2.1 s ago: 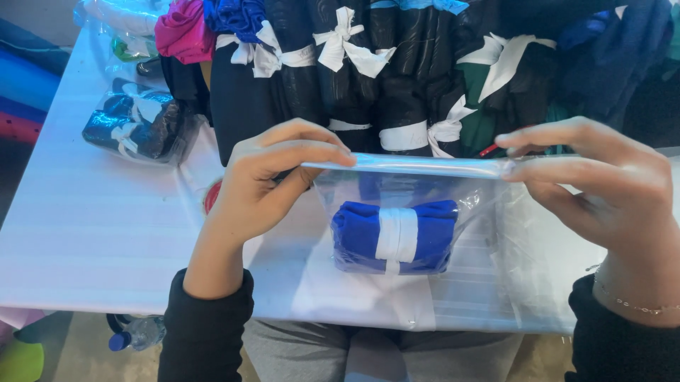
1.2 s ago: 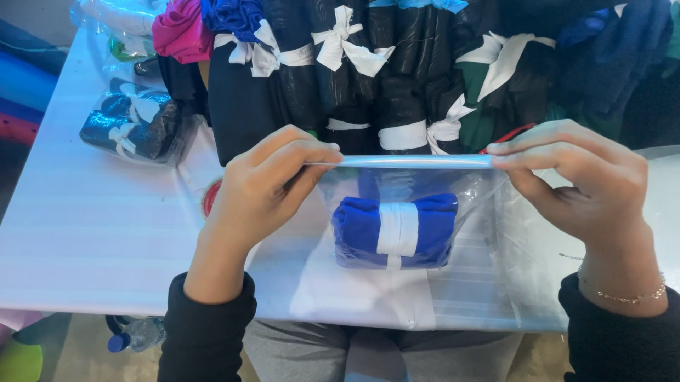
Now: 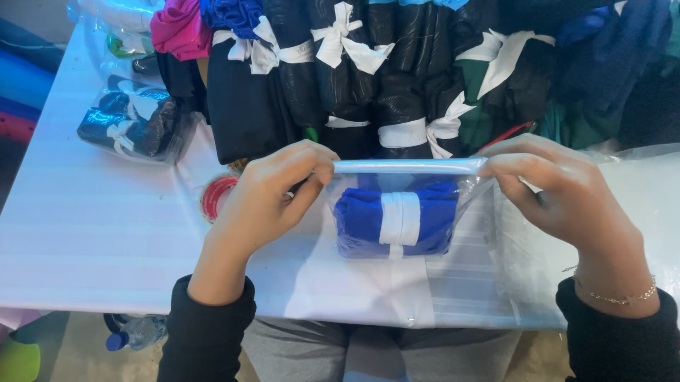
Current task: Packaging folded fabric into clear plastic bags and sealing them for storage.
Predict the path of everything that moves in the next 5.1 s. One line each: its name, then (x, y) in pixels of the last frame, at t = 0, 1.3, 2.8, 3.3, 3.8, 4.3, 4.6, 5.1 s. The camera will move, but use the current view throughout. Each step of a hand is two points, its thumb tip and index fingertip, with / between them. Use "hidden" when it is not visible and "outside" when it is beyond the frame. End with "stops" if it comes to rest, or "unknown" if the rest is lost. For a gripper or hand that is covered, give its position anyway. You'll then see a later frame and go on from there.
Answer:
left hand: (321, 174)/(322, 185) (332, 181)/(341, 180) (351, 199)/(349, 206) (351, 217)/(356, 220) (329, 211)/(346, 201) (329, 223)/(351, 219) (329, 218)/(351, 212) (328, 221)/(347, 214)
right hand: (501, 173)/(485, 177) (476, 189)/(477, 180) (469, 201)/(470, 208) (455, 218)/(450, 221) (490, 205)/(485, 198) (474, 203)/(465, 213) (476, 209)/(468, 205) (480, 206)/(470, 206)

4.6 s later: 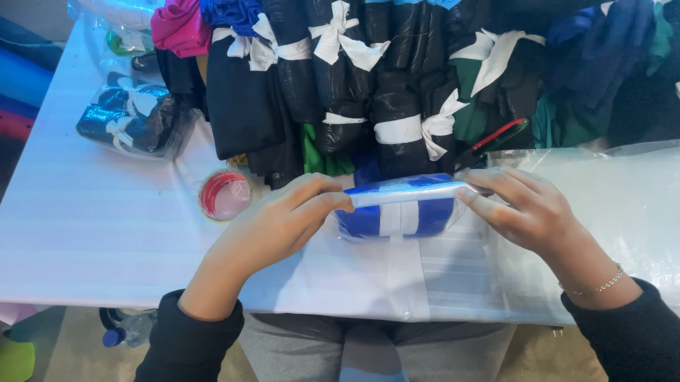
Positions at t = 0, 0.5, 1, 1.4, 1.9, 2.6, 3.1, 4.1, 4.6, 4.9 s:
clear plastic bag of folded blue fabric: (396, 208) (396, 208) (398, 209) (400, 211) (400, 211) (399, 208) (403, 210) (401, 213) (402, 216) (404, 220)
left hand: (325, 210)/(346, 204) (324, 214)/(343, 207) (329, 207)/(338, 200) (329, 213)/(350, 211) (333, 207)/(352, 186) (340, 204)/(348, 186) (346, 236)/(347, 236) (355, 266)/(365, 250) (379, 263)/(396, 237) (388, 267)/(427, 221)
right hand: (468, 202)/(461, 197) (472, 199)/(463, 198) (469, 203)/(478, 196) (478, 198)/(472, 190) (478, 194)/(479, 179) (473, 195)/(460, 193) (462, 186)/(458, 194) (462, 177)/(448, 184) (453, 182)/(447, 187) (437, 204)/(450, 190)

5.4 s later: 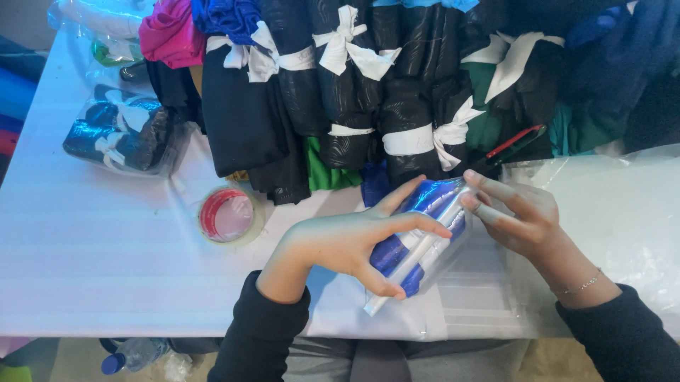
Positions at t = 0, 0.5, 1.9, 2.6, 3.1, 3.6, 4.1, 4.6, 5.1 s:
clear plastic bag of folded blue fabric: (420, 238) (424, 237) (410, 247) (407, 276) (405, 273) (405, 270) stops
left hand: (405, 294)/(449, 234) (404, 296)/(446, 239) (359, 167)/(380, 149) (368, 177)/(392, 165) (356, 150)/(361, 135) (353, 153)/(362, 148) (358, 166)/(365, 153) (355, 151)/(356, 151) (349, 155)/(355, 151)
right hand: (469, 205)/(465, 201) (489, 204)/(474, 204) (446, 197)/(441, 206) (439, 185)/(421, 190) (449, 151)/(443, 142) (456, 150)/(445, 142) (460, 159)/(438, 150) (450, 155)/(450, 142) (460, 157)/(455, 152)

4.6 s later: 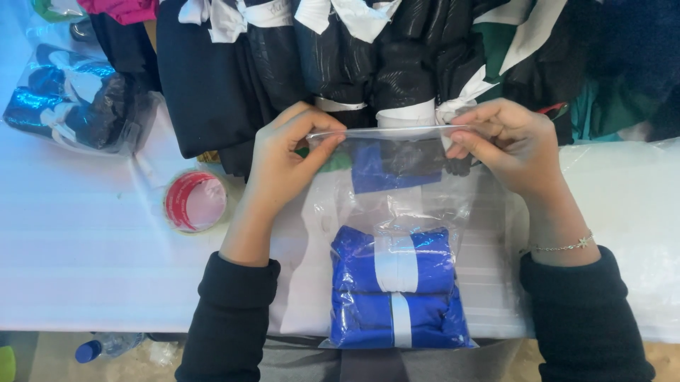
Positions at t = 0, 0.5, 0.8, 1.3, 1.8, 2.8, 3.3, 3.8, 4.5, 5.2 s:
clear plastic bag of folded blue fabric: (396, 270) (396, 266) (396, 267) (395, 269) (396, 269) (396, 266) (397, 260) (397, 258) (395, 252) (397, 250)
left hand: (342, 133)/(343, 132) (335, 137)/(343, 132) (335, 144)/(347, 138) (339, 159)/(351, 151) (328, 161)/(361, 167) (339, 154)/(356, 142) (337, 163)/(344, 160) (329, 173)/(359, 173) (343, 165)/(349, 150) (335, 173)/(337, 177)
right hand: (454, 138)/(455, 124) (466, 142)/(460, 135) (472, 143)/(462, 141) (477, 145)/(457, 148) (478, 143)/(454, 147) (457, 154)/(456, 153) (460, 153)/(451, 150) (464, 161)/(445, 160) (455, 165)/(452, 147) (456, 168)/(451, 166)

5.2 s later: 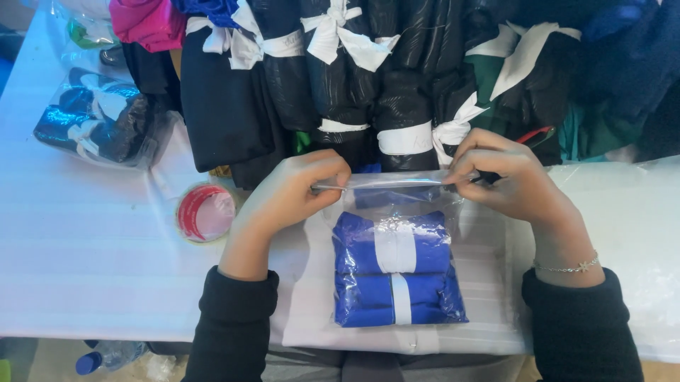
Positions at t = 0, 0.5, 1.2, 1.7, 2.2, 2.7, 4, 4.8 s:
clear plastic bag of folded blue fabric: (396, 261) (397, 259) (396, 240) (399, 231) (397, 232) (396, 233) (397, 226) (397, 227)
left hand: (338, 187)/(340, 191) (333, 190)/(360, 193) (340, 177)/(346, 168) (335, 184)/(345, 186) (327, 189)/(363, 200) (346, 185)/(362, 192) (341, 175)/(345, 173) (341, 175)/(348, 161)
right hand: (452, 184)/(447, 182) (453, 185)/(442, 183) (455, 171)/(454, 161) (469, 172)/(461, 175) (470, 182)/(450, 183) (456, 186)/(448, 176) (459, 167)/(468, 173) (460, 167)/(465, 155)

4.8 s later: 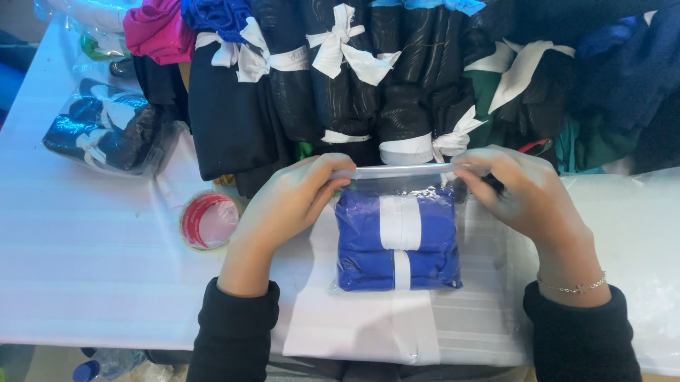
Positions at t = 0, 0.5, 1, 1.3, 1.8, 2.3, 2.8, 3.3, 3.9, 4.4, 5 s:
clear plastic bag of folded blue fabric: (397, 236) (398, 236) (397, 234) (398, 235) (402, 235) (403, 249) (395, 267) (396, 266) (400, 275) (407, 279) (409, 286)
left hand: (343, 184)/(350, 171) (338, 182)/(352, 174) (338, 191)/(355, 190) (350, 187)/(361, 179) (346, 192)/(345, 194) (323, 234)/(345, 224) (319, 249)/(335, 239) (314, 270)/(339, 244) (342, 320)/(345, 324) (358, 376)/(374, 355) (398, 380)/(442, 283)
right hand: (459, 177)/(463, 165) (466, 172)/(469, 166) (462, 184)/(460, 184) (463, 192)/(459, 185) (466, 188)/(470, 190) (463, 224)/(458, 218) (490, 226)/(457, 224) (466, 244)/(462, 234) (452, 245)/(469, 247) (442, 240)/(461, 252) (443, 239)/(457, 228)

